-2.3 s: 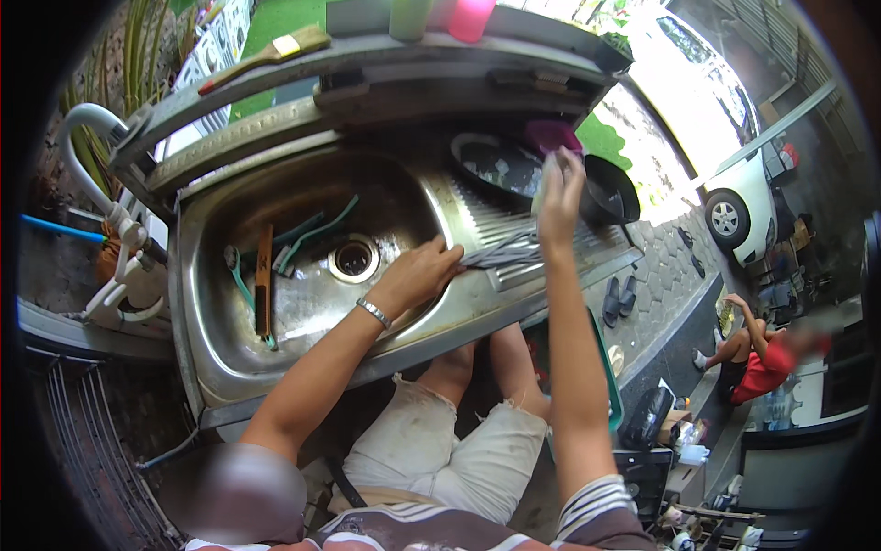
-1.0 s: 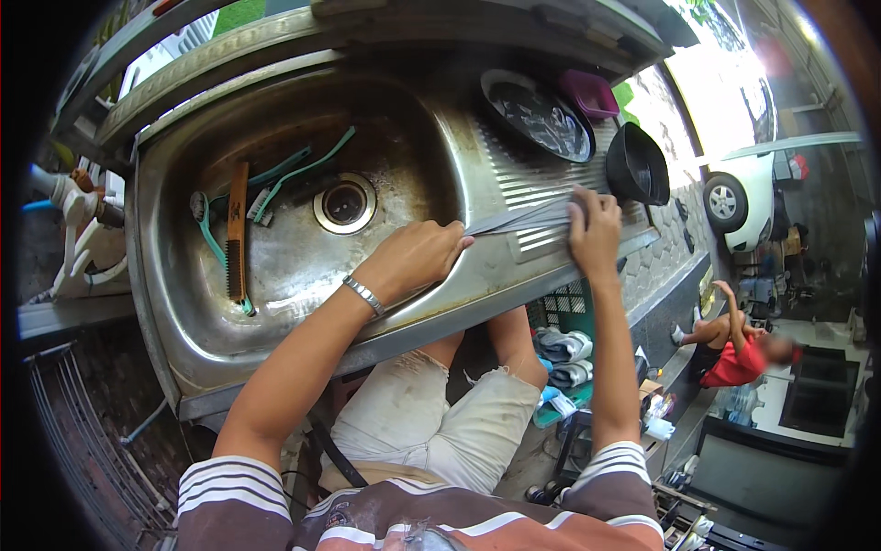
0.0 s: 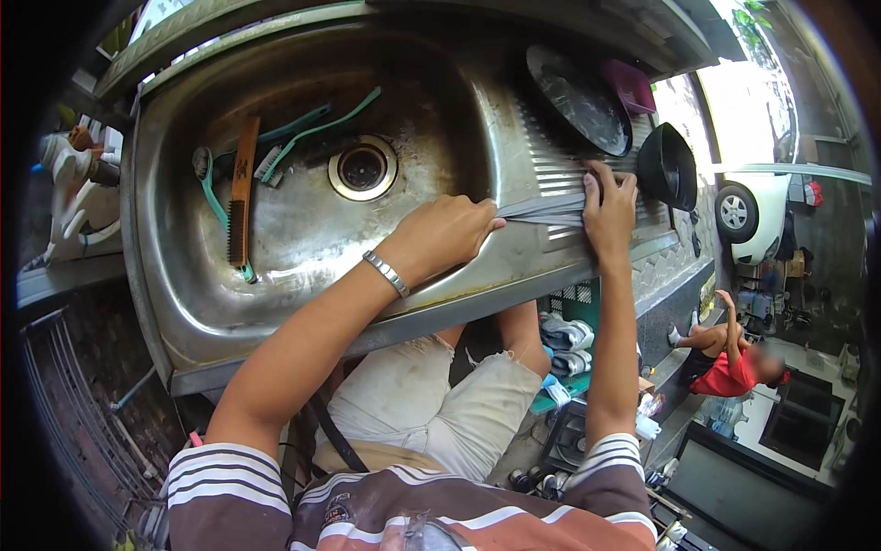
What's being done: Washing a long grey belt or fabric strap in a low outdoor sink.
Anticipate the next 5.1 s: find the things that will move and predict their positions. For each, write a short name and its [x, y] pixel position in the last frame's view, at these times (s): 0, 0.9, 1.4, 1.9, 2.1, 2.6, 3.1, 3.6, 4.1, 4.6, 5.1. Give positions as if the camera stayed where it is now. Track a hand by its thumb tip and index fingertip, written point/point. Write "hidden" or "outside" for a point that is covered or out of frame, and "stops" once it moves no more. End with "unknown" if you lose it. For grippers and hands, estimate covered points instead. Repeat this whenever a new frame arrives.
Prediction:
bundle of grey fabric laces: [542, 209] [536, 206] [567, 187] [543, 202] [540, 206] [530, 204] [566, 202] [536, 201] [557, 205] [543, 204] [577, 195]
small wooden scrub brush: [597, 193] [578, 205] [510, 219] [584, 203] [617, 174] [558, 126] [500, 218] [571, 215] [623, 202] [593, 212] [519, 218]
right hand: [582, 178]/[580, 162] [568, 188]/[567, 179] [518, 196]/[518, 182] [563, 185]/[566, 173] [606, 156]/[609, 146] [537, 115]/[537, 107] [511, 195]/[514, 182] [558, 201]/[559, 191] [602, 183]/[605, 184] [585, 190]/[590, 193] [531, 192]/[537, 190]

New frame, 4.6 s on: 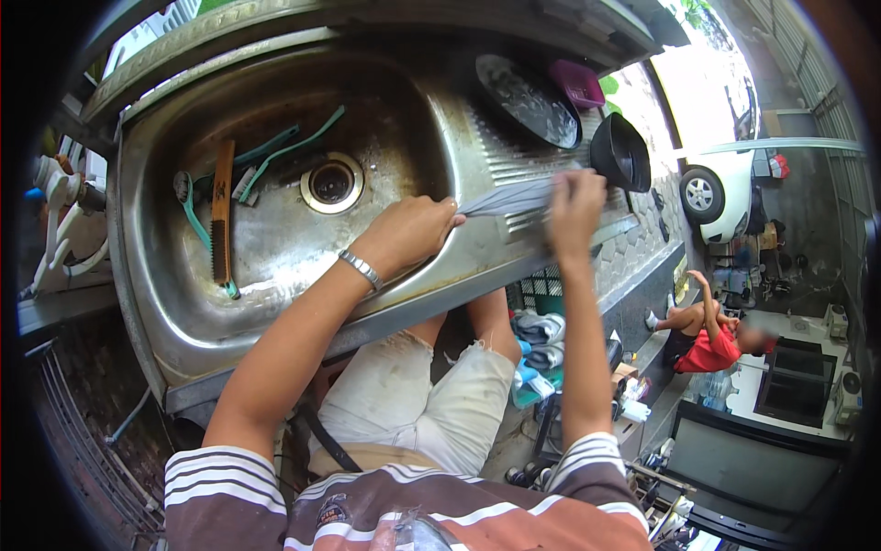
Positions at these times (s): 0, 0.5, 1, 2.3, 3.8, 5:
bundle of grey fabric laces: [515, 198] [547, 187] [549, 192] [526, 196] [501, 195] [500, 223]
small wooden scrub brush: [564, 202] [492, 212] [497, 212] [585, 199] [608, 222] [608, 222]
left hand: [465, 220]/[441, 222] [465, 220]/[443, 222] [467, 216]/[447, 217] [472, 219]/[448, 222] [455, 207]/[442, 194] [449, 217]/[426, 237]
right hand: [554, 182]/[560, 185] [502, 187]/[508, 185] [501, 194]/[507, 190] [564, 181]/[571, 183] [546, 210]/[547, 195] [539, 231]/[545, 227]

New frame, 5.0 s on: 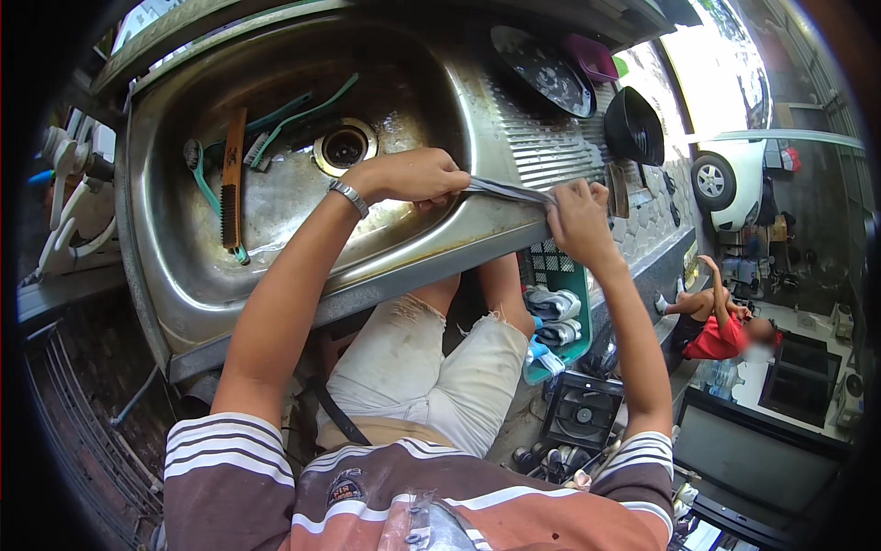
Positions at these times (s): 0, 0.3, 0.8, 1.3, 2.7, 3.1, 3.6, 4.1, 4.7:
bundle of grey fabric laces: [512, 191] [522, 172] [522, 170] [523, 171] [531, 174] [536, 171] [515, 174] [557, 166] [530, 170]
small wooden scrub brush: [618, 190] [618, 190] [618, 181] [558, 71] [598, 163] [604, 168] [553, 179] [495, 187] [586, 170]
left hand: [463, 183]/[439, 203] [468, 168]/[453, 198] [477, 192]/[456, 163] [474, 187]/[456, 183] [477, 192]/[451, 204] [479, 187]/[454, 200] [472, 188]/[449, 202] [475, 190]/[451, 199] [487, 187]/[463, 195]
right hand: [551, 201]/[556, 198] [581, 164]/[585, 177] [609, 181]/[625, 169] [552, 72]/[549, 52] [594, 155]/[596, 144] [599, 158]/[601, 149] [549, 157]/[554, 144] [483, 172]/[480, 158] [580, 157]/[581, 149]

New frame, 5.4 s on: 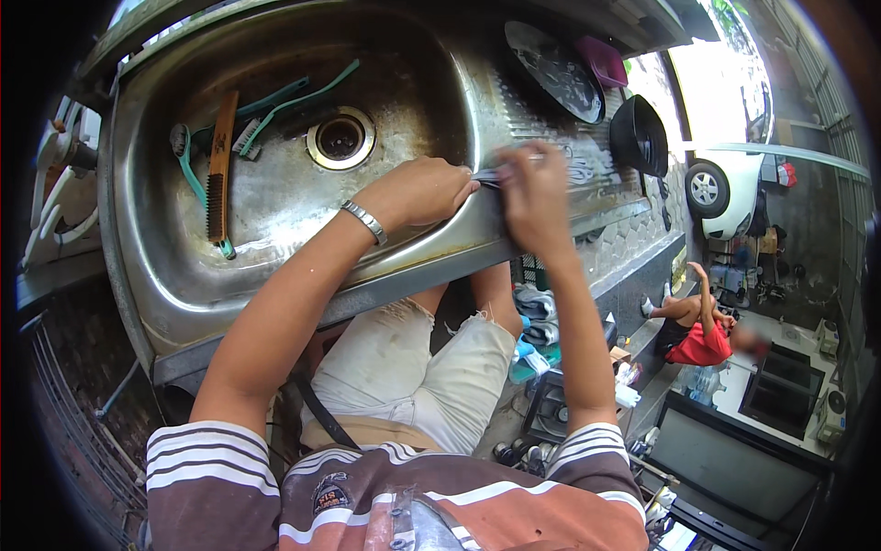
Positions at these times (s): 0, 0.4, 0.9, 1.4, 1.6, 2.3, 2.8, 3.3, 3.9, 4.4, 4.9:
bundle of grey fabric laces: [489, 175] [533, 175] [506, 177] [484, 174] [535, 170] [511, 171] [530, 165] [496, 162] [514, 157] [525, 155] [507, 157]
small wooden scrub brush: [518, 185] [611, 133] [529, 114] [515, 198] [598, 177] [544, 176] [594, 163] [608, 171] [607, 168] [616, 119] [552, 81]
left hand: [476, 186]/[451, 195] [481, 187]/[453, 192] [477, 188]/[451, 196] [474, 189]/[449, 195] [485, 191]/[457, 195] [484, 187]/[457, 194] [475, 181]/[449, 181] [440, 97]/[443, 83] [607, 182]/[645, 167] [474, 167]/[462, 141] [470, 170]/[442, 164]
right hand: [511, 169]/[505, 155] [601, 120]/[601, 107] [511, 111]/[511, 92] [500, 185]/[500, 170] [573, 166]/[575, 155] [537, 159]/[535, 149] [586, 150]/[590, 143] [595, 155]/[604, 152] [594, 153]/[604, 149] [589, 97]/[596, 84] [525, 69]/[526, 56]

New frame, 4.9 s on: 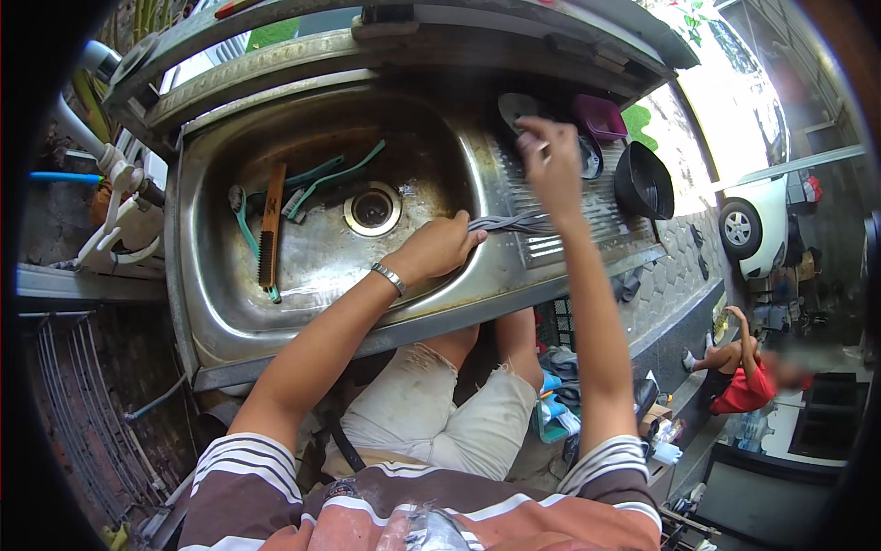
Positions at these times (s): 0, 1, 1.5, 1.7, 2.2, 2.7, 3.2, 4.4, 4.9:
bundle of grey fabric laces: [518, 222] [572, 224] [540, 222] [532, 221] [520, 228] [532, 225] [531, 227] [508, 235] [499, 234]
small wooden scrub brush: [540, 147] [523, 230] [588, 224] [616, 217] [624, 234] [624, 219] [570, 141] [535, 241] [521, 249]
left hand: [485, 235]/[462, 231] [488, 242]/[470, 242] [488, 242]/[469, 244] [482, 236]/[462, 232] [484, 215]/[467, 231] [498, 233]/[468, 258] [493, 240]/[469, 254] [491, 246]/[473, 253] [489, 246]/[469, 252]
right hand: [522, 140]/[523, 127] [506, 236]/[505, 224] [580, 207]/[584, 201] [607, 216]/[613, 207] [551, 238]/[557, 232] [610, 215]/[630, 203] [568, 139]/[561, 121] [529, 227]/[521, 209] [516, 237]/[507, 224]

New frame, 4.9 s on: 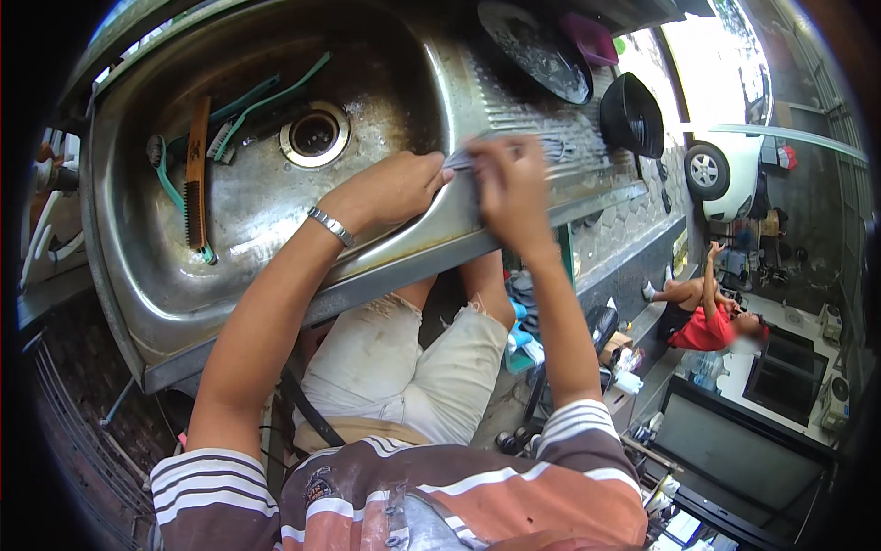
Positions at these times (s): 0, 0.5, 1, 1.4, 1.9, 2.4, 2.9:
bundle of grey fabric laces: [465, 160] [520, 155] [515, 154] [503, 157] [505, 159] [541, 149] [504, 148]
small wooden scrub brush: [493, 179] [579, 154] [595, 139] [559, 69] [557, 162] [478, 171] [590, 151]
left hand: [454, 175]/[429, 181] [466, 176]/[443, 181] [461, 176]/[437, 180] [456, 184]/[427, 187] [455, 181]/[418, 197] [451, 182]/[413, 194] [422, 161]/[402, 149]
right hand: [485, 164]/[475, 149] [571, 140]/[569, 129] [590, 127]/[587, 116] [550, 58]/[545, 50] [547, 139]/[551, 137] [457, 163]/[459, 152] [581, 134]/[587, 132]

